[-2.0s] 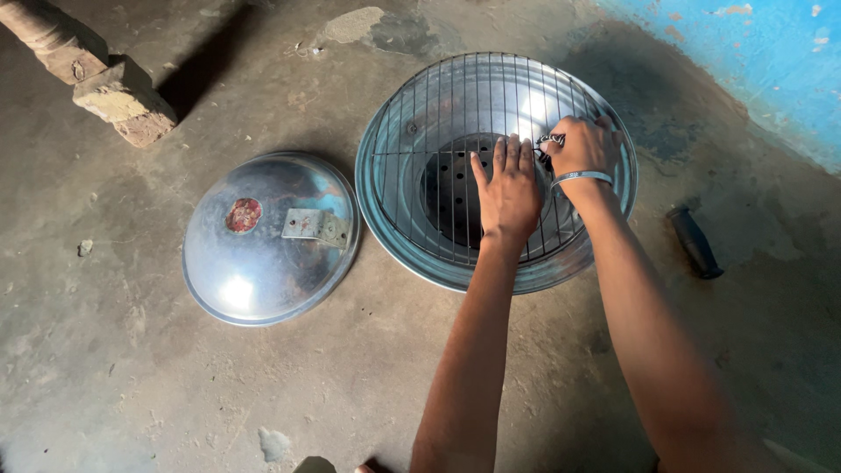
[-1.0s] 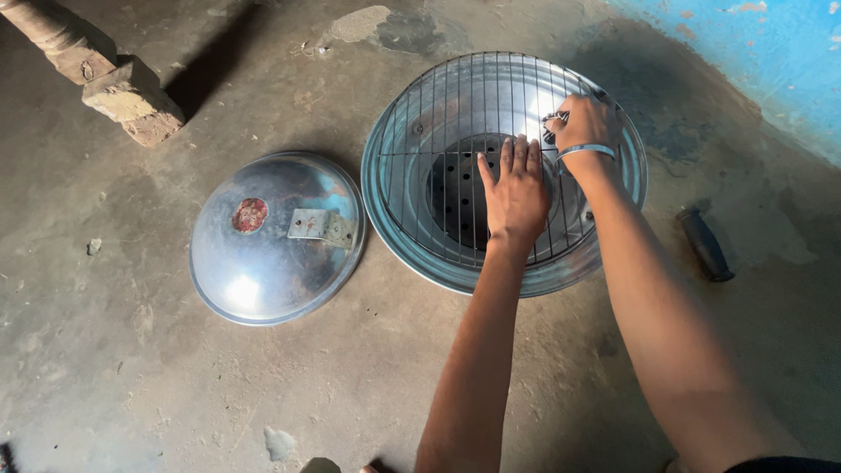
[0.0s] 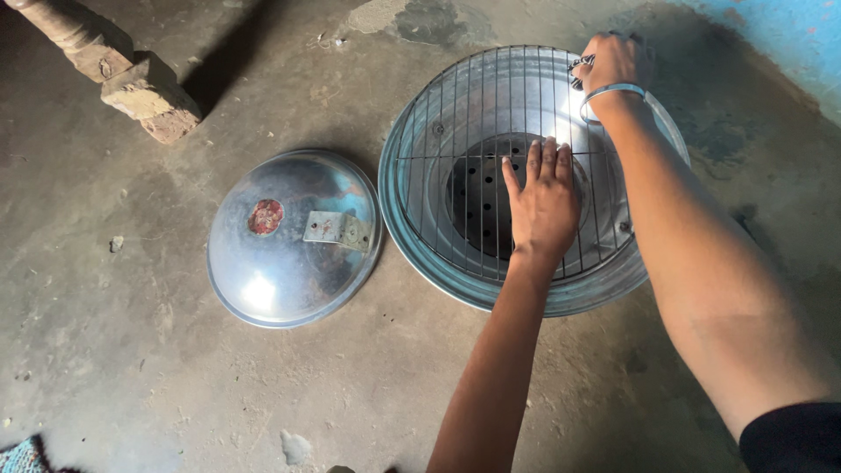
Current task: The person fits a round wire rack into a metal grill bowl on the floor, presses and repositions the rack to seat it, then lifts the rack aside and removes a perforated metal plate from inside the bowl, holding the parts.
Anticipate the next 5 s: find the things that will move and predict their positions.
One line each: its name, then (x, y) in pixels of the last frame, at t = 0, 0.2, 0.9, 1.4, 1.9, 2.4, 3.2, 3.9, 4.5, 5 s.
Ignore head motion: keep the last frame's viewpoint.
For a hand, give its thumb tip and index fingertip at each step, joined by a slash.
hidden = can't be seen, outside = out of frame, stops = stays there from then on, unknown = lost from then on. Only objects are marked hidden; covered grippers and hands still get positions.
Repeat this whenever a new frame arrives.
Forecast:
small black-and-white cloth: (580, 70) (578, 64) (582, 138) (603, 131) (595, 87) (590, 71) (593, 133) (591, 78) (615, 138) (609, 80)
right hand: (575, 68)/(585, 62) (576, 64)/(584, 57) (579, 138)/(588, 127) (605, 126)/(607, 120) (597, 83)/(601, 74) (593, 69)/(595, 64) (596, 128)/(595, 124) (596, 73)/(594, 65) (622, 127)/(622, 123) (619, 74)/(618, 70)

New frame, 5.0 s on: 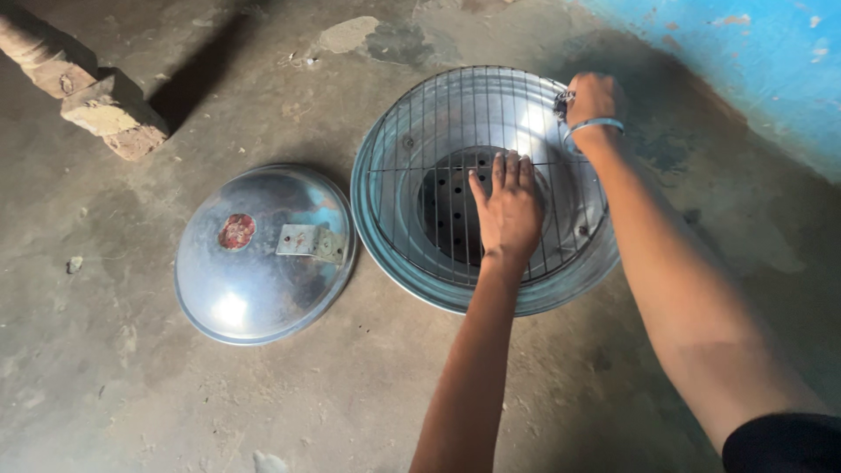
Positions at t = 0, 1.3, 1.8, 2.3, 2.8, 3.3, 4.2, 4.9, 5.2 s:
small black-and-white cloth: (562, 104) (575, 204) (572, 190) (571, 182) (573, 200) (578, 221) (564, 208) (551, 202) (548, 170)
left hand: (530, 188)/(522, 157) (523, 192)/(518, 153) (521, 190)/(518, 152) (521, 191)/(517, 152) (525, 193)/(519, 154) (525, 192)/(520, 153) (526, 189)/(520, 152) (530, 195)/(504, 156) (530, 195)/(504, 157)
right hand: (570, 99)/(569, 95) (578, 203)/(579, 191) (574, 189)/(575, 180) (572, 181)/(573, 171) (575, 199)/(576, 190) (582, 219)/(580, 212) (565, 207)/(567, 199) (548, 203)/(553, 197) (545, 169)/(551, 163)

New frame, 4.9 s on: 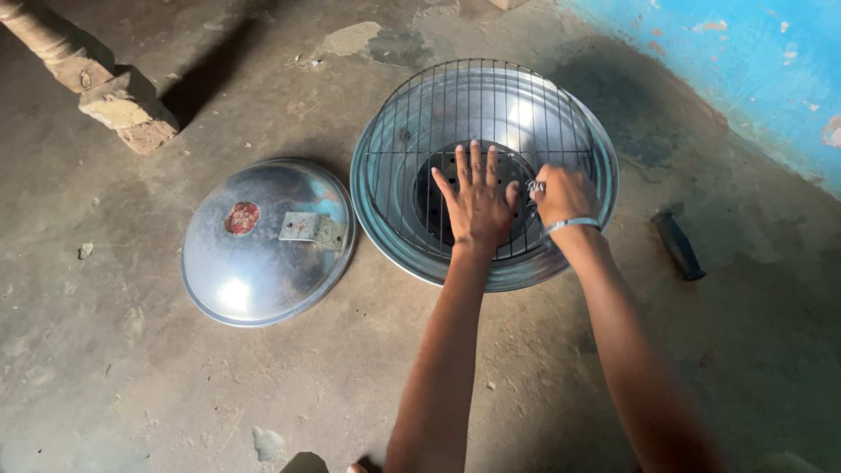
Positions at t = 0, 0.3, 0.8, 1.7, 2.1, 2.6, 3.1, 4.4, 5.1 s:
round wire rack: (478, 152) (480, 151) (480, 156) (483, 162) (487, 161) stops
small black-and-white cloth: (535, 189) (533, 160) (535, 174) (534, 167) (538, 164) (545, 196) (526, 195) hidden (477, 160)
left hand: (515, 182)/(491, 145) (515, 181)/(492, 147) (517, 191)/(492, 147) (523, 210)/(497, 170) (523, 200)/(495, 164) (510, 189)/(493, 159) (507, 188)/(495, 169) (477, 165)/(482, 135) (486, 185)/(491, 174)
right hand: (532, 190)/(537, 185) (530, 159)/(535, 154) (538, 175)/(540, 168) (539, 170)/(542, 161) (538, 165)/(542, 158) (542, 194)/(540, 186) (525, 197)/(528, 188) (521, 159)/(509, 131) (528, 155)/(518, 122)

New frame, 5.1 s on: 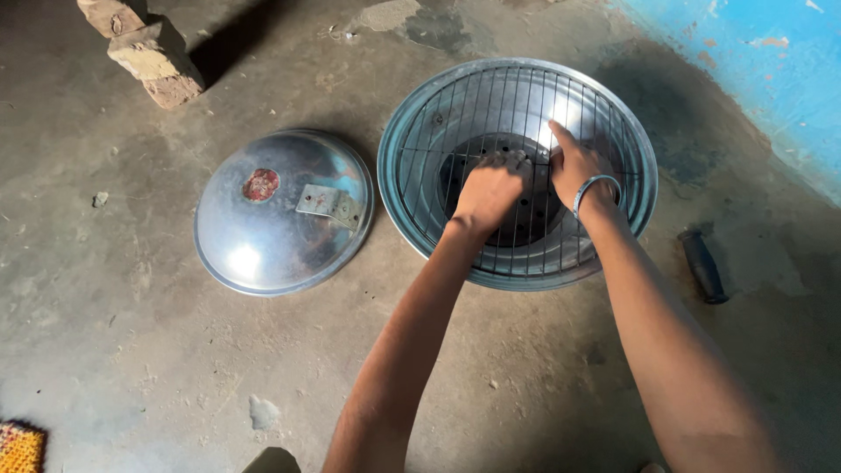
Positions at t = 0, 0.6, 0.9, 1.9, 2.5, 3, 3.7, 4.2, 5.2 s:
small black-and-white cloth: (506, 156) (408, 146) (424, 148) (428, 106) (418, 133) (432, 116) (416, 156) (417, 178) (429, 178)
left hand: (512, 183)/(518, 172) (404, 158)/(407, 155) (425, 164)/(429, 159) (427, 123)/(428, 115) (413, 146)/(420, 141) (419, 123)/(421, 108) (417, 172)/(420, 167) (412, 189)/(417, 181) (424, 188)/(429, 185)

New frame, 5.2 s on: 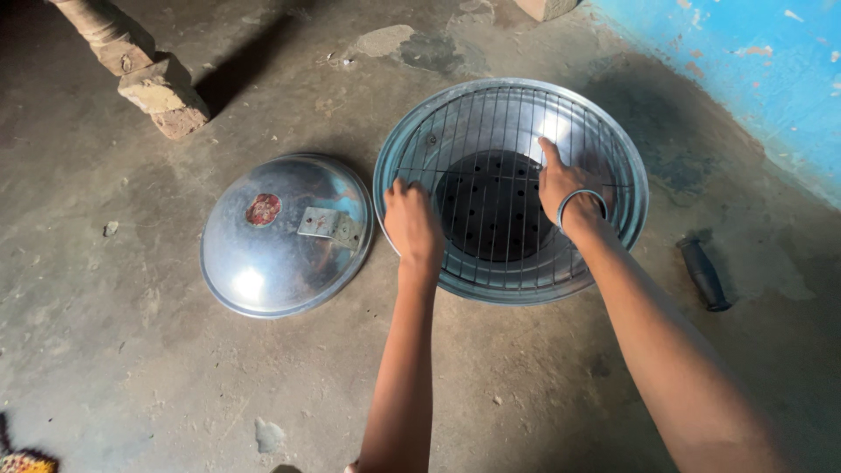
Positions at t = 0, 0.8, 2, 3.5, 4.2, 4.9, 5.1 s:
round wire rack: (511, 177) (510, 178) (511, 177) (497, 178) (496, 175) (492, 177) (489, 174)
small black-and-white cloth: (423, 192) (421, 194) (434, 173) hidden (426, 161) (427, 146) (422, 158)
left hand: (419, 202)/(424, 198) (414, 206)/(416, 197) (431, 185)/(434, 180) (431, 165)/(432, 169) (428, 160)/(427, 156) (425, 146)/(421, 144) (419, 155)/(416, 155)
right hand: (544, 168)/(547, 136) (544, 168)/(547, 139) (544, 169)/(547, 136) (534, 173)/(534, 140) (535, 169)/(536, 138) (530, 170)/(530, 139) (528, 172)/(528, 141)

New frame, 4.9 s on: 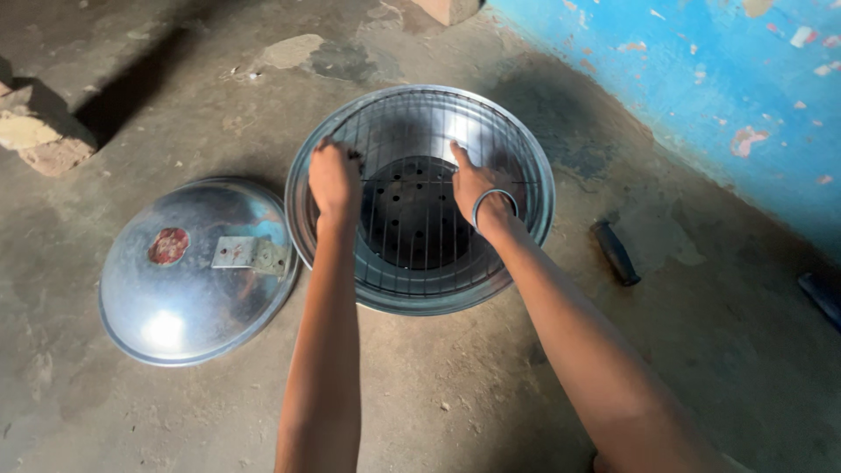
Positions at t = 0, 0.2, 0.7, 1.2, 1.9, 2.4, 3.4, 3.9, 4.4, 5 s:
small black-and-white cloth: (352, 158) (349, 170) (356, 145) (353, 133) (356, 119) (351, 147) (353, 143) (354, 144) (354, 146) (347, 170)
left hand: (351, 158)/(346, 156) (345, 168)/(342, 168) (350, 148)/(349, 146) (347, 136)/(347, 137) (351, 118)/(351, 117) (340, 144)/(343, 145) (349, 144)/(346, 141) (349, 149)/(346, 145) (349, 150)/(346, 146) (347, 168)/(341, 161)

